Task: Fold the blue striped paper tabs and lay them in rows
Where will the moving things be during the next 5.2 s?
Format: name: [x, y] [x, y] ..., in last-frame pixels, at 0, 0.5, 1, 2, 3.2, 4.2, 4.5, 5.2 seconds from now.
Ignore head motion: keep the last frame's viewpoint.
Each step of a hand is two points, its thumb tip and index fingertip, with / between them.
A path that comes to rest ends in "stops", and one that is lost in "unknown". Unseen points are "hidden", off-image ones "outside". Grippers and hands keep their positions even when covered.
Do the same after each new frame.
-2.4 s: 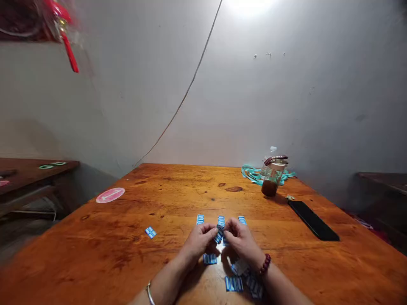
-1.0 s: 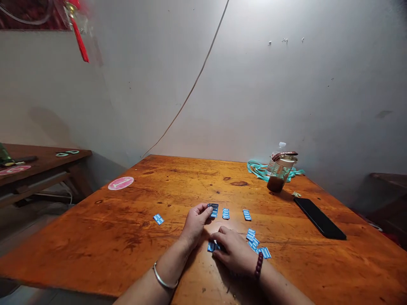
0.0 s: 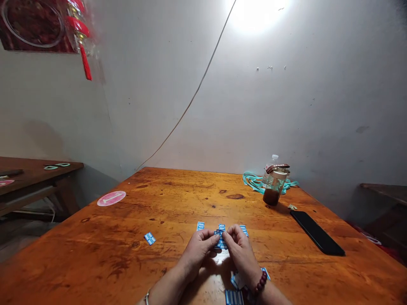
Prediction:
stack of blue striped paper tabs: [220, 238] [214, 233] [215, 234] [221, 243] [222, 248] [217, 245] [216, 245] [223, 235]
left hand: [220, 235]/[218, 241] [216, 231]/[215, 234] [216, 232]/[215, 235] [221, 238]/[219, 243] [224, 241]/[226, 248] [217, 234]/[226, 245] [217, 234]/[224, 246] [217, 232]/[222, 238]
right hand: [224, 232]/[227, 240] [242, 233]/[245, 237] [249, 249]/[248, 249] [224, 241]/[229, 244] [224, 244]/[228, 244] [222, 241]/[221, 234] [222, 244]/[214, 239] [228, 232]/[227, 237]

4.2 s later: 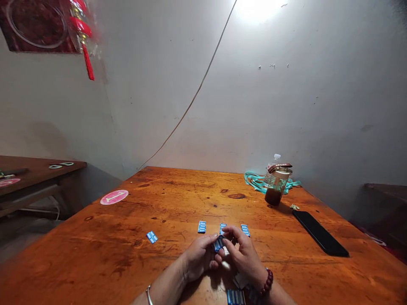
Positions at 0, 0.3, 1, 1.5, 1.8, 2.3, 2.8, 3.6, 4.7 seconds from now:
stack of blue striped paper tabs: [219, 244] [218, 244] [224, 234] [222, 236] [222, 237] [221, 238] [221, 239] [224, 239] [197, 254]
left hand: [219, 233]/[227, 244] [219, 233]/[226, 245] [219, 231]/[224, 237] [218, 231]/[219, 236] [218, 230]/[219, 237] [217, 229]/[218, 237] [217, 232]/[223, 238] [225, 240]/[224, 247] [199, 215]/[200, 217]
right hand: [224, 240]/[223, 233] [224, 243]/[216, 238] [230, 231]/[229, 236] [228, 232]/[226, 237] [225, 236]/[221, 236] [223, 241]/[219, 233] [226, 234]/[225, 236] [226, 236]/[227, 239] [201, 246]/[198, 242]

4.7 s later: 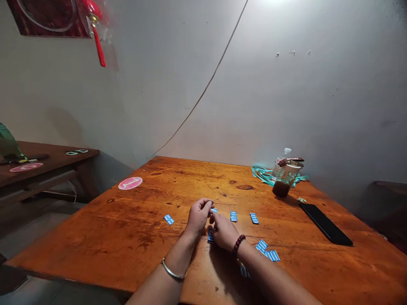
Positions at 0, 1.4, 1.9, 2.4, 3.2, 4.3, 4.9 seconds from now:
left hand: [214, 202]/[214, 203] [205, 209]/[207, 213] [205, 211]/[207, 215] [206, 213]/[209, 217] [206, 213]/[209, 217] [247, 220]/[250, 226] [239, 218]/[241, 223]
right hand: [214, 229]/[211, 226] [215, 240]/[209, 237] [220, 230]/[218, 230] [216, 229]/[213, 227] [212, 244]/[211, 232] [259, 254]/[255, 240] [254, 253]/[256, 250]

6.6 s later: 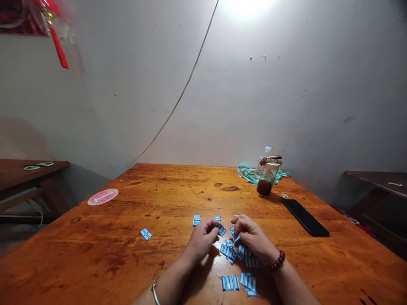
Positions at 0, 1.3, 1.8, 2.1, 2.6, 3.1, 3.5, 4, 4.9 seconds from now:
stack of blue striped paper tabs: [221, 230] [223, 229] [221, 233] [224, 234] [224, 230] [224, 232] [224, 233] [226, 235] [216, 221]
left hand: [221, 227]/[223, 229] [225, 232]/[222, 235] [227, 236]/[225, 228] unknown
right hand: [239, 237]/[237, 236] [224, 229]/[227, 235] [224, 231]/[225, 237] [227, 226]/[228, 232] [226, 228]/[228, 232] [225, 226]/[228, 232] [224, 229]/[228, 235] [226, 227]/[228, 234] [231, 251]/[230, 250]

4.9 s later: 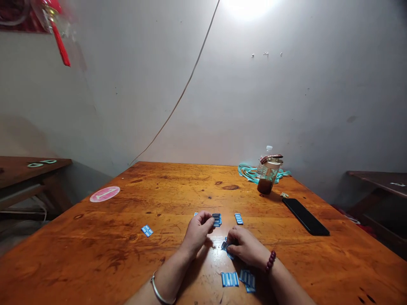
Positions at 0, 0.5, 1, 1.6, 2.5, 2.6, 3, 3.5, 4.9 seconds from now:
stack of blue striped paper tabs: [216, 219] [220, 222] [222, 224] [221, 224] [220, 226] [222, 228] [225, 231] [221, 226] [223, 229]
left hand: [216, 219]/[215, 222] [219, 220]/[217, 223] [224, 223]/[220, 226] [221, 222]/[218, 225] [220, 222]/[217, 226] [222, 224]/[218, 228] [225, 228]/[223, 231] [221, 222]/[218, 226] [221, 226]/[219, 230]
right hand: [232, 249]/[230, 248] [224, 225]/[229, 233] [222, 225]/[228, 234] [225, 226]/[229, 232] [229, 228]/[232, 233] [228, 227]/[232, 233] [227, 228]/[232, 233] [236, 251]/[233, 242] [227, 228]/[227, 230]

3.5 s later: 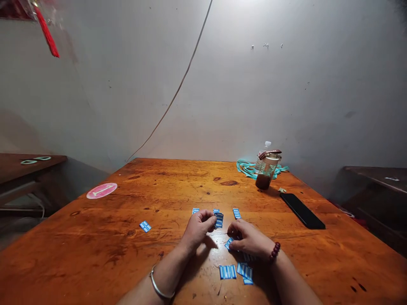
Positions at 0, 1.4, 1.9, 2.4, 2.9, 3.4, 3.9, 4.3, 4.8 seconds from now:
left hand: [219, 217]/[217, 221] [219, 220]/[217, 224] [220, 222]/[219, 225] [222, 225]/[221, 227] [222, 221]/[217, 223] stops
right hand: [233, 245]/[231, 236] [225, 222]/[225, 224] [227, 227]/[229, 232] [225, 226]/[225, 219] [227, 220]/[228, 224] [224, 222]/[222, 219] [225, 221]/[227, 220] [223, 223]/[225, 224] [224, 223]/[226, 224]

